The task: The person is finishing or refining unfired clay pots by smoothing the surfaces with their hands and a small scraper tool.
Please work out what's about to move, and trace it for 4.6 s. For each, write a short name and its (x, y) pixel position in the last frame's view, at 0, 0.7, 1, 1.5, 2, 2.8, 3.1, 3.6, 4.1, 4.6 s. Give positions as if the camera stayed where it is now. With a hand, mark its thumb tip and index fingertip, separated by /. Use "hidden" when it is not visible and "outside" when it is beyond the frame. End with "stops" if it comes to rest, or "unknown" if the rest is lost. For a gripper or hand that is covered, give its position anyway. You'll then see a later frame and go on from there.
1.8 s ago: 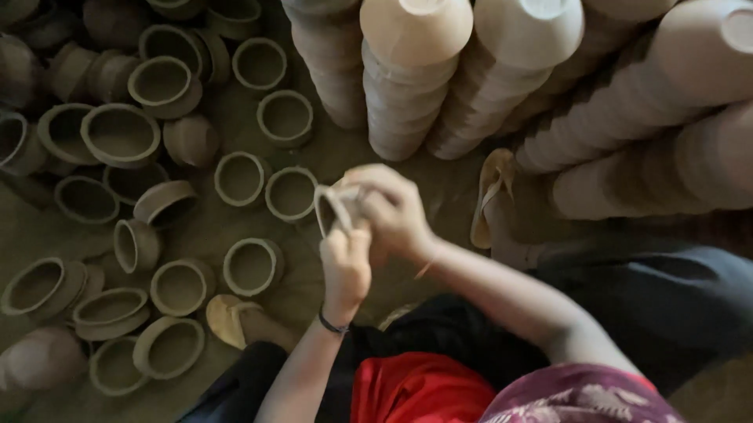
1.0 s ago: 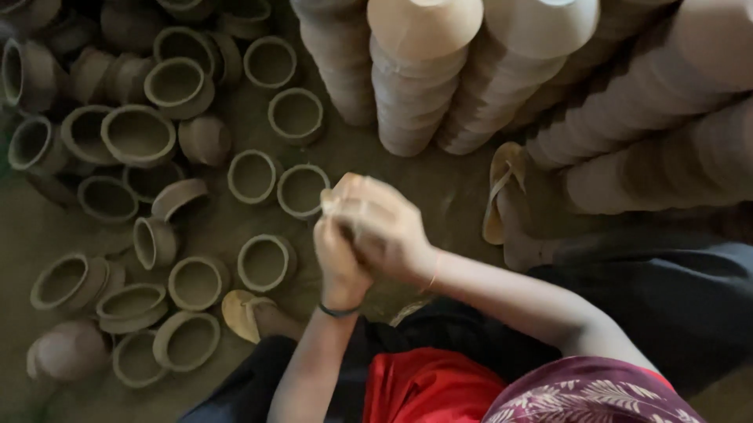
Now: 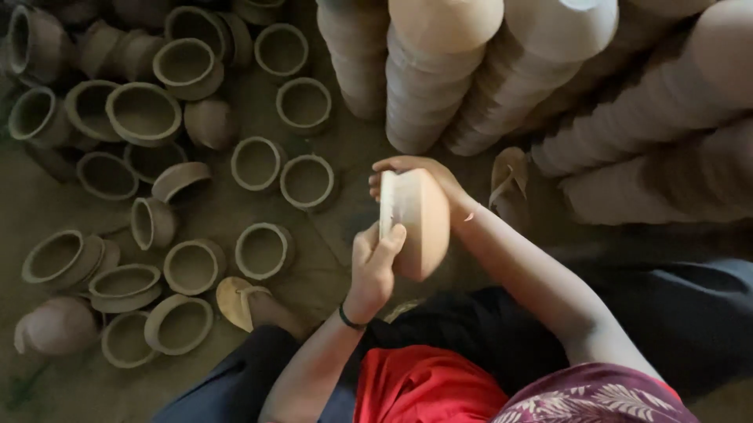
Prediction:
small unfired clay pot: (413, 223) (387, 204) (375, 203) (392, 210) (402, 223) (399, 215) (359, 215) (369, 202) (417, 234) (387, 219)
left hand: (394, 223)/(409, 229) (354, 221)/(376, 206) (362, 203)/(381, 194) (405, 222)/(412, 231) (426, 236)/(426, 237) (393, 216)/(406, 220) (326, 202)/(355, 192) (341, 203)/(365, 204) (385, 243)/(398, 261) (345, 223)/(377, 208)
right hand: (395, 162)/(378, 163) (442, 138)/(413, 129) (411, 183)/(391, 169) (417, 156)/(399, 148) (409, 147)/(389, 153) (406, 169)/(392, 167) (363, 228)/(357, 210) (370, 220)/(368, 199) (400, 168)/(384, 177) (413, 157)/(409, 124)

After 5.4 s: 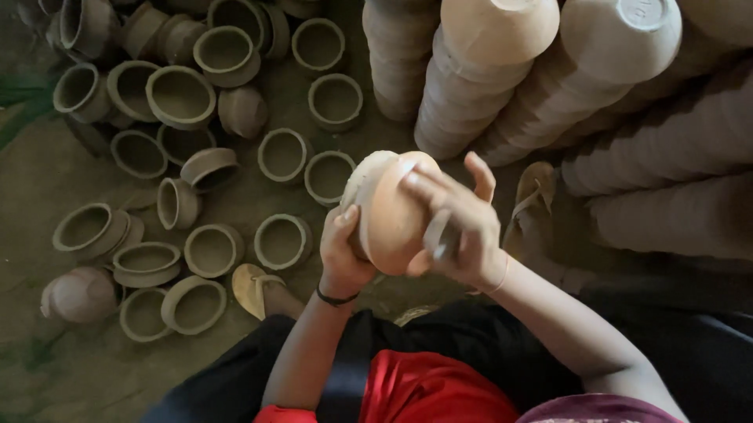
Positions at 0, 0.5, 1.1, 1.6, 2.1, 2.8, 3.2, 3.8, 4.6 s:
small unfired clay pot: (392, 213) (401, 218) (425, 218) (412, 209) (386, 205) (391, 200) (390, 207) (384, 202) (386, 193)
metal ring scraper: (441, 235) (466, 215) (498, 173) (447, 142) (417, 231) (418, 219) (420, 196) (414, 244) (428, 228)
left hand: (343, 207)/(381, 179) (358, 233)/(389, 209) (402, 227)/(414, 229) (375, 198)/(403, 191) (360, 204)/(387, 186) (367, 190)/(398, 183) (391, 218)/(411, 218) (358, 197)/(380, 190) (374, 226)/(387, 219)
right hand: (402, 285)/(416, 202) (431, 249)/(432, 190) (490, 187)/(489, 127) (451, 149)/(444, 121) (399, 236)/(397, 194) (400, 221)/(403, 179) (404, 199)/(403, 163) (397, 241)/(399, 205) (405, 223)/(408, 184)

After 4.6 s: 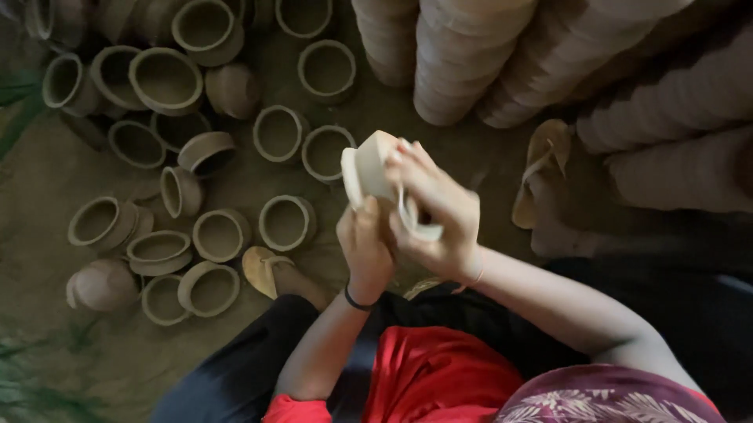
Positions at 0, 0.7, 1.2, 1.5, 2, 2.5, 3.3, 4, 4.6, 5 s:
small unfired clay pot: (376, 179) (387, 196) (385, 218) (374, 195) (396, 215) (373, 191) (355, 186) (373, 187) (376, 209) (376, 215)
metal ring scraper: (420, 215) (442, 255) (448, 264) (423, 243) (414, 188) (411, 220) (433, 242) (405, 297) (453, 218) (450, 258)
left hand: (370, 213)/(384, 203) (326, 188)/(362, 164) (379, 256)/(364, 227) (374, 217)/(358, 185) (379, 234)/(396, 213) (361, 207)/(379, 187) (291, 191)/(324, 162) (306, 187)/(345, 159) (308, 202)/(350, 174) (320, 219)/(356, 187)
right hand: (396, 210)/(393, 169) (424, 291)/(424, 211) (435, 299)/(424, 217) (401, 283)/(401, 193) (399, 201)/(393, 159) (382, 248)/(387, 181) (412, 264)/(421, 206) (398, 334)/(394, 264) (461, 250)/(437, 176) (440, 318)/(428, 217)

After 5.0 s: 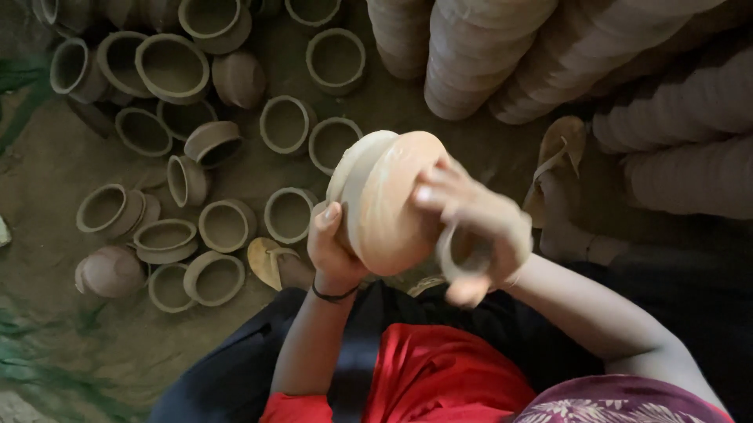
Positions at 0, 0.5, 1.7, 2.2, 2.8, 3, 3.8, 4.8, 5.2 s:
small unfired clay pot: (389, 202) (406, 238) (408, 236) (411, 252) (421, 247) (422, 259) (397, 200) (433, 218) (432, 220)
metal ring scraper: (466, 250) (493, 246) (487, 213) (483, 253) (469, 198) (463, 231) (476, 137) (431, 149) (470, 167)
left hand: (330, 205)/(368, 173) (336, 220)/(383, 189) (347, 222)/(391, 217) (364, 228)/(407, 219) (381, 209)/(420, 206) (400, 222)/(426, 230) (324, 180)/(363, 160) (438, 259)/(432, 261) (427, 209)/(446, 204)
right hand: (453, 312)/(444, 207) (475, 264)/(462, 199) (465, 235)/(443, 192) (455, 282)/(437, 239) (448, 237)/(426, 192) (442, 257)/(421, 211) (501, 138)/(462, 118) (449, 127)/(408, 150) (497, 151)/(448, 136)

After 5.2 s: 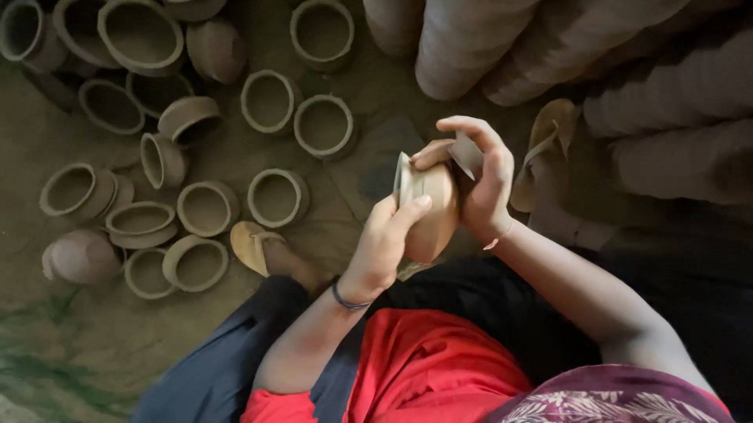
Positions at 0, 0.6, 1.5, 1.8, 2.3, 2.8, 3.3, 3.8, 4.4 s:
small unfired clay pot: (426, 209) (419, 192) (387, 176) (413, 188) (378, 170) (397, 183) (402, 203) stops
metal ring scraper: (466, 155) (430, 129) (396, 207) (440, 140) (395, 204) (393, 238) (410, 187) (413, 171) (414, 174)
left hand: (421, 198)/(439, 192) (394, 205)/(410, 220) (331, 144)/(410, 138) (393, 181)/(435, 180) (333, 164)/(397, 144) (335, 172)/(403, 160) (346, 191)/(407, 183) (362, 198)/(406, 192) (368, 191)/(420, 178)
right hand: (495, 138)/(445, 122) (442, 128)/(416, 110) (372, 219)/(380, 166) (410, 149)/(409, 122) (391, 224)/(382, 166) (386, 239)/(385, 187) (397, 209)/(394, 148) (402, 198)/(401, 144) (402, 200)/(404, 147)

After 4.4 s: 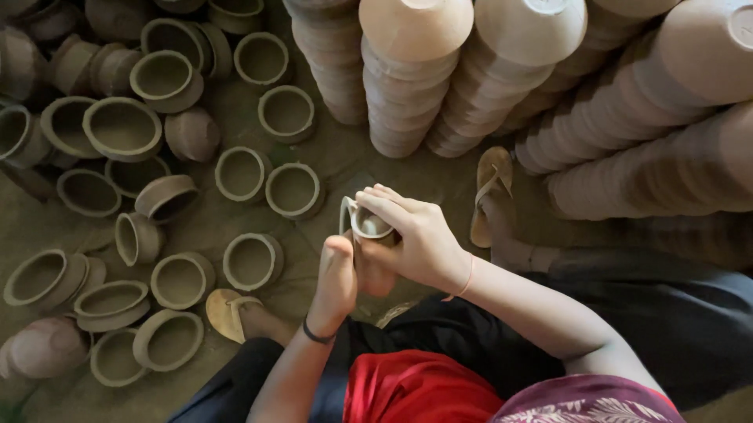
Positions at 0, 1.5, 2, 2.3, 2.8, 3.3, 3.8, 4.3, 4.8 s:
small unfired clay pot: (369, 249) (349, 234) (394, 253) (384, 249) (337, 237) (322, 241) (339, 241) (364, 267) (396, 250)
metal ring scraper: (372, 221) (350, 271) (377, 208) (390, 179) (377, 205) (374, 274) (372, 249) (386, 239) (415, 180)
left hand: (334, 241)/(381, 224) (290, 212)/(360, 208) (407, 280)/(405, 275) (393, 263)/(404, 243) (305, 229)/(339, 206) (309, 249)/(349, 225) (363, 274)/(388, 263) (320, 236)/(386, 216) (398, 254)/(418, 238)
right hand: (365, 245)/(359, 199) (343, 279)/(337, 232) (390, 192)/(375, 201) (398, 172)/(376, 177) (386, 225)/(372, 168) (350, 278)/(354, 247) (349, 264)/(355, 226) (357, 266)/(361, 237) (406, 183)/(405, 162)

